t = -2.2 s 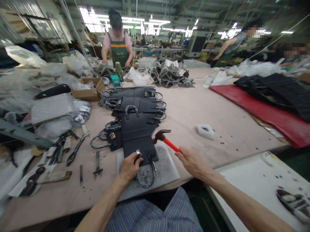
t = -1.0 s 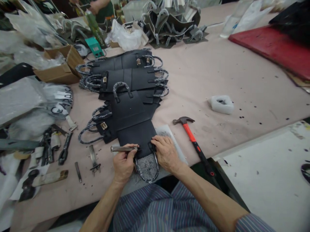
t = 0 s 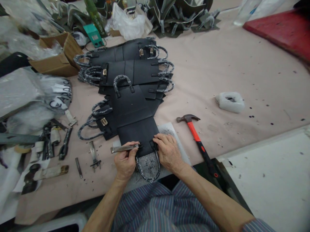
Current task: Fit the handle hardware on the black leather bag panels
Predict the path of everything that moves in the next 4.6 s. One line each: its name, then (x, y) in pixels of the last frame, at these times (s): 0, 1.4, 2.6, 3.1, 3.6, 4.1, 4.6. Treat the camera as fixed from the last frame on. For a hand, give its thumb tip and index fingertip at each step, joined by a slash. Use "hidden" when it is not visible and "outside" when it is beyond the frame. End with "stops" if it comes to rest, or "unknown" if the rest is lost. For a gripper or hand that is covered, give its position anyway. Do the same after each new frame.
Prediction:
claw hammer with orange and black handle: (199, 143) (199, 143) (199, 143) (199, 143) (199, 143) (199, 143) (199, 152)
flat steel pronged punch: (124, 148) (129, 152) (130, 152) (132, 153) (135, 150) (137, 143) (141, 141)
left hand: (136, 147)/(136, 144) (139, 149)/(138, 146) (141, 149)/(140, 146) (141, 149)/(141, 147) (142, 148)/(144, 145) stops
right hand: (159, 147)/(152, 141) (160, 148)/(151, 141) (159, 147)/(152, 141) (159, 147)/(152, 140) (159, 147)/(152, 141) (182, 141)/(180, 133) (190, 139)/(192, 146)

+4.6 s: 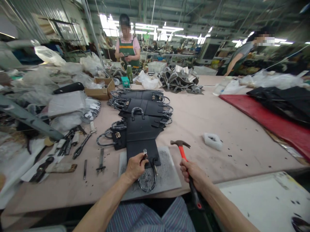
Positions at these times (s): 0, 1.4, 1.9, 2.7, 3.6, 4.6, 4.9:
claw hammer with orange and black handle: (187, 169) hidden (190, 162) stops
flat steel pronged punch: (145, 154) hidden (114, 145) (112, 160) stops
thin dark steel hole punch: (85, 169) (85, 169) (85, 169) hidden (84, 172) (138, 152) (140, 156)

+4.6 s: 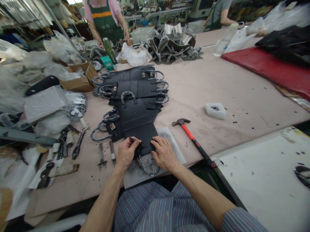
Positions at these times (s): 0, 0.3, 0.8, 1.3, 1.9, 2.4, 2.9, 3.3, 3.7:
claw hammer with orange and black handle: (194, 140) (194, 140) (194, 140) (194, 140) (195, 144) (170, 146) (175, 151) (191, 143) (190, 143)
thin dark steel hole punch: (136, 140) (140, 143) (141, 142) (142, 145) (141, 144) (142, 144) (143, 146) (141, 146) (138, 143)
left hand: (138, 141)/(137, 141) (141, 143)/(142, 143) (142, 143)/(143, 143) (142, 145)/(145, 145) (144, 144)/(146, 145) (145, 145)/(147, 146) (145, 146)/(147, 146) (144, 146)/(147, 147) (141, 145)/(144, 146)

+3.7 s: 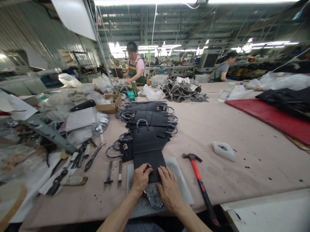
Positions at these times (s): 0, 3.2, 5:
thin dark steel hole punch: (148, 167) (90, 174) (90, 174)
left hand: (150, 170)/(152, 172) (109, 178)/(113, 172) (125, 125)/(128, 123)

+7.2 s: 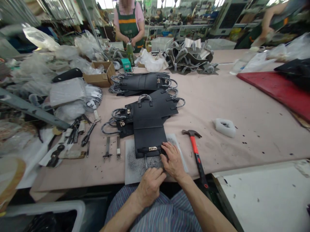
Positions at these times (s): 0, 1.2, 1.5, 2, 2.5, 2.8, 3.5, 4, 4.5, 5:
steel punch with adjustable crossbar: (108, 148) (106, 144) (125, 144) (125, 149) (128, 147) (130, 147) (132, 146) (137, 147) stops
left hand: (161, 179)/(167, 179) (112, 146)/(111, 146) (131, 146)/(131, 144) (134, 150)/(134, 148) (136, 149)/(137, 148) (137, 149)/(138, 148) (138, 149)/(139, 148) (140, 150)/(141, 147) stops
right hand: (163, 155)/(161, 146) (162, 154)/(161, 146) (162, 154)/(161, 146) (162, 154)/(161, 146) (162, 154)/(161, 146) (162, 154)/(161, 146) (162, 154)/(161, 146) (167, 153)/(166, 145) (194, 155)/(197, 152) (189, 152)/(191, 154)

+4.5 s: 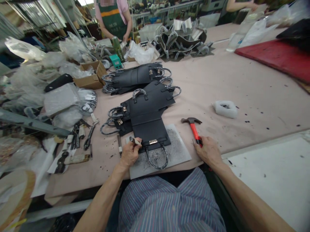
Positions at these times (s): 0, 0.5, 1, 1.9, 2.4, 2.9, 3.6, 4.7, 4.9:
claw hammer with orange and black handle: (199, 142) (196, 144) (182, 133) (173, 139) (201, 133) (203, 139) stops
steel punch with adjustable crossbar: (136, 142) (137, 141) (138, 140) (140, 142) (140, 142) (138, 142) (124, 139) (151, 135) (149, 134)
left hand: (139, 145)/(141, 142) (140, 145)/(142, 142) (140, 145)/(142, 142) (141, 146)/(143, 144) (141, 146)/(143, 143) (142, 145)/(142, 142) (132, 138)/(132, 138) (159, 135)/(158, 135) (158, 134)/(157, 134)
right hand: (195, 142)/(198, 139) (190, 140)/(192, 142) (176, 130)/(178, 138) (170, 141)/(176, 148) (195, 133)/(199, 142) (165, 142)/(166, 131) (161, 146)/(161, 133) (172, 143)/(168, 135) (172, 142)/(168, 136)

